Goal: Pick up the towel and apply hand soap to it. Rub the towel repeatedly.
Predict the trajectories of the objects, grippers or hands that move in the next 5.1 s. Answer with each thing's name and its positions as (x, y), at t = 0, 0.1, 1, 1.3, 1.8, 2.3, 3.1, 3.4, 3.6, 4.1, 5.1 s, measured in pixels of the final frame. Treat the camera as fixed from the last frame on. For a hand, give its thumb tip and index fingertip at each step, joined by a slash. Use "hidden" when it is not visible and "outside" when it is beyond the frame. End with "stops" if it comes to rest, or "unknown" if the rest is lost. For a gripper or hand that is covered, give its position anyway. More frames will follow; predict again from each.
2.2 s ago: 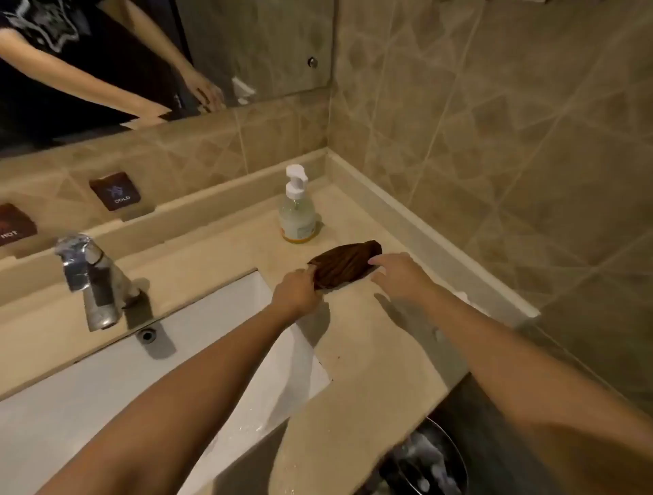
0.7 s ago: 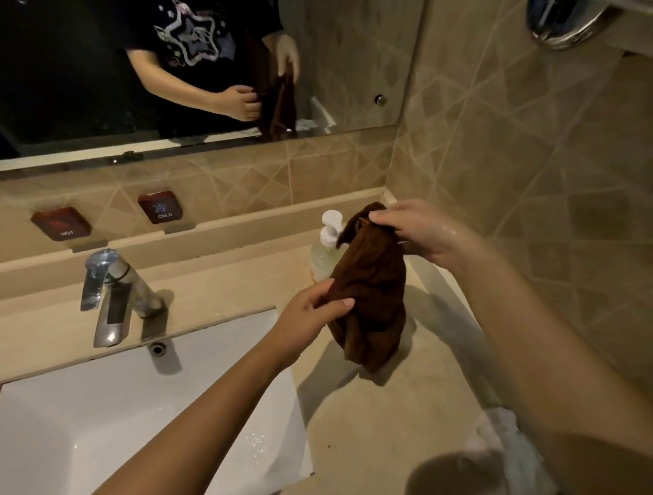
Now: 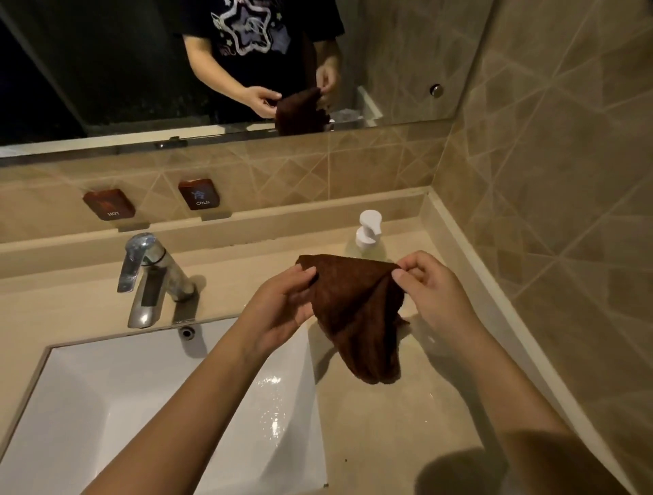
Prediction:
brown towel: (357, 309) (363, 302) (375, 311) (383, 308) (384, 295) (379, 294) (252, 336) (184, 354) (134, 371) (2, 461) (66, 468)
left hand: (319, 272)/(329, 263) (315, 282)/(315, 275) (360, 262)/(368, 267) (367, 262)/(378, 260) (368, 257)/(381, 252) (363, 262)/(379, 251) (225, 288)/(251, 270) (141, 307)/(165, 304) (84, 315)/(99, 332) outside/(33, 323) (86, 317)/(127, 337)
right hand: (392, 272)/(392, 277) (396, 261)/(393, 267) (391, 237)/(384, 242) (332, 192)/(336, 222) (339, 202)/(346, 229) (335, 199)/(342, 233) (283, 291)/(272, 290) (208, 282)/(198, 299) (155, 283)/(163, 307) outside/(15, 347) (20, 346)/(66, 371)

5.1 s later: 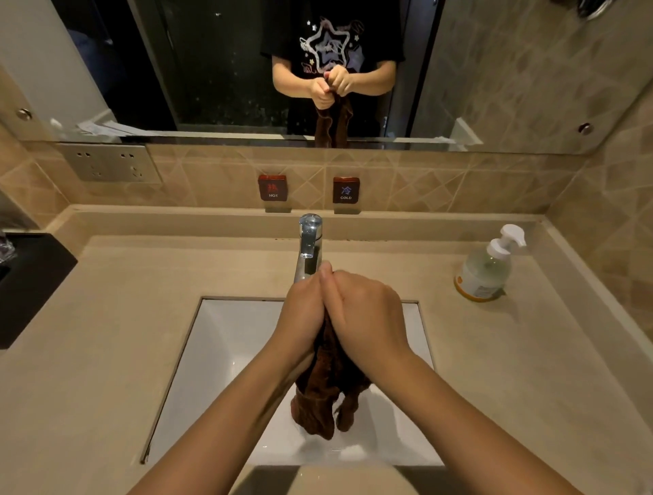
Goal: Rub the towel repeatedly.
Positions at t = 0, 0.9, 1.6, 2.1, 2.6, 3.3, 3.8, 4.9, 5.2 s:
brown towel: (326, 373) (338, 363) (337, 351) (327, 370) (351, 353) (333, 323) (342, 349) (354, 351) (362, 337)
left hand: (335, 263)/(351, 286) (340, 265)/(356, 282) (343, 258)/(363, 277) (342, 266)/(350, 278) (364, 274)/(376, 290) (337, 287)/(331, 296) (351, 256)/(366, 286) (367, 280)/(380, 293) (345, 261)/(370, 281)
right hand: (324, 270)/(328, 299) (338, 273)/(340, 290) (350, 247)/(349, 273) (327, 272)/(332, 290) (359, 246)/(355, 271) (359, 258)/(359, 279) (335, 245)/(334, 279) (369, 248)/(362, 284) (396, 253)/(385, 281)

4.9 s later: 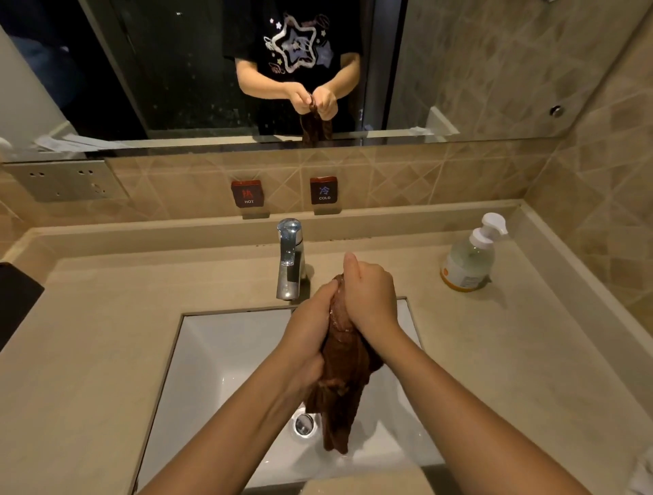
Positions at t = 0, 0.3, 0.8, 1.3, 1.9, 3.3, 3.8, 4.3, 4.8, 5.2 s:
brown towel: (343, 362) (350, 347) (313, 341) (330, 364) (339, 390) (337, 389) (345, 379) (341, 368) (347, 360) (361, 346)
left hand: (350, 286)/(364, 300) (326, 269)/(352, 288) (301, 296)/(306, 279) (321, 347)/(308, 350) (325, 287)/(347, 315) (335, 310)/(345, 323) (345, 307)/(354, 322) (342, 324)/(356, 342) (334, 351)/(347, 323) (346, 381)/(353, 367)
right hand: (350, 252)/(346, 290) (378, 255)/(369, 285) (365, 310)/(359, 310) (340, 311)/(354, 316) (332, 272)/(328, 306) (330, 290)/(333, 303) (342, 287)/(340, 291) (354, 274)/(357, 297) (365, 306)/(359, 306) (361, 276)/(358, 275)

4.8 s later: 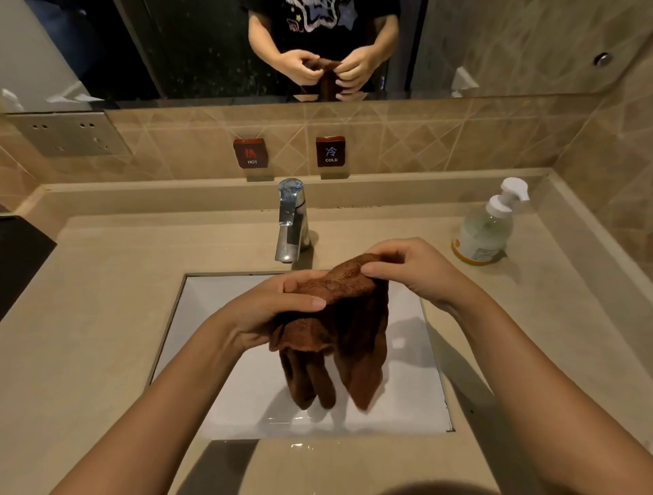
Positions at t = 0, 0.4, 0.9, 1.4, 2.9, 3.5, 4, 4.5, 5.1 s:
brown towel: (339, 322) (352, 306) (330, 333) (334, 337) (365, 283) (330, 324) (343, 318) (330, 302) (314, 319)
left hand: (324, 310)/(343, 285) (333, 339)/(344, 328) (325, 250)/(351, 269) (338, 248)/(359, 266) (349, 290)/(360, 292) (329, 225)/(350, 239) (338, 240)/(357, 251) (312, 238)/(337, 244) (319, 260)/(328, 270)
right hand: (362, 267)/(355, 268) (357, 233)/(353, 232) (316, 260)/(328, 285) (346, 246)/(342, 285) (410, 193)/(407, 212) (328, 252)/(328, 290) (358, 218)/(346, 263) (366, 208)/(346, 238) (314, 233)/(318, 280)

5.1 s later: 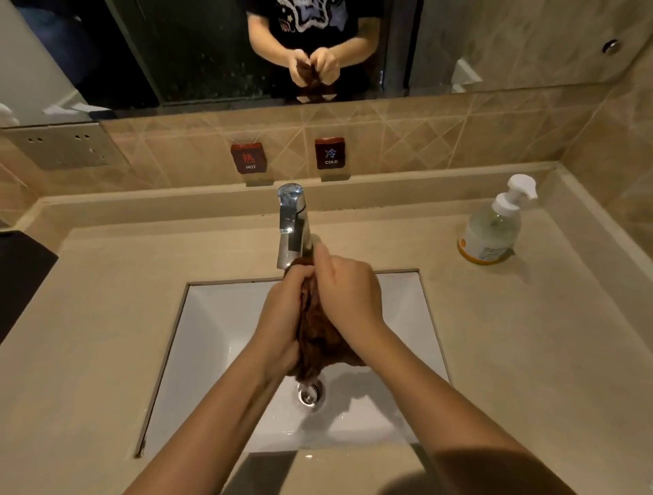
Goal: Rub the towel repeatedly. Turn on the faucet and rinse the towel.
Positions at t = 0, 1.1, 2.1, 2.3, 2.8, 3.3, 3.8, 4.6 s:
brown towel: (318, 332) (327, 348) (310, 367) (317, 353) (293, 383) (298, 353) (295, 354) (295, 346)
left hand: (321, 269)/(331, 280) (328, 288)/(343, 305) (315, 263)/(331, 280) (315, 259)/(335, 286) (298, 286)/(301, 303) (298, 323)/(308, 325) (295, 314)/(307, 295) (295, 311)/(307, 295)
right hand: (315, 242)/(321, 291) (331, 248)/(347, 294) (308, 248)/(306, 283) (324, 233)/(317, 269) (284, 275)/(287, 307) (314, 275)/(306, 293) (286, 195)/(272, 219) (283, 190)/(277, 200)

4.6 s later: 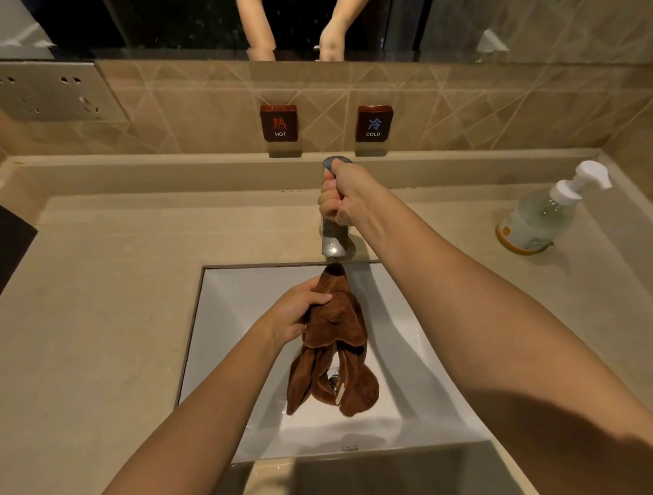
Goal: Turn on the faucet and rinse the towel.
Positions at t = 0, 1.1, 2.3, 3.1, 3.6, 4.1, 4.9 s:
brown towel: (333, 339) (331, 351) (334, 369) (329, 351) (332, 350) (324, 369) (332, 347)
left hand: (332, 301)/(344, 284) (331, 306)/(339, 310) (322, 291)/(342, 301) (306, 272)/(327, 290) (317, 279)/(342, 294) (316, 285)/(338, 306) (320, 280)/(344, 297)
right hand: (330, 164)/(330, 176) (341, 292)/(332, 307) (336, 296)/(332, 300) (315, 311)/(317, 302) (341, 284)/(331, 296) (324, 307)/(321, 316) (326, 301)/(323, 297)

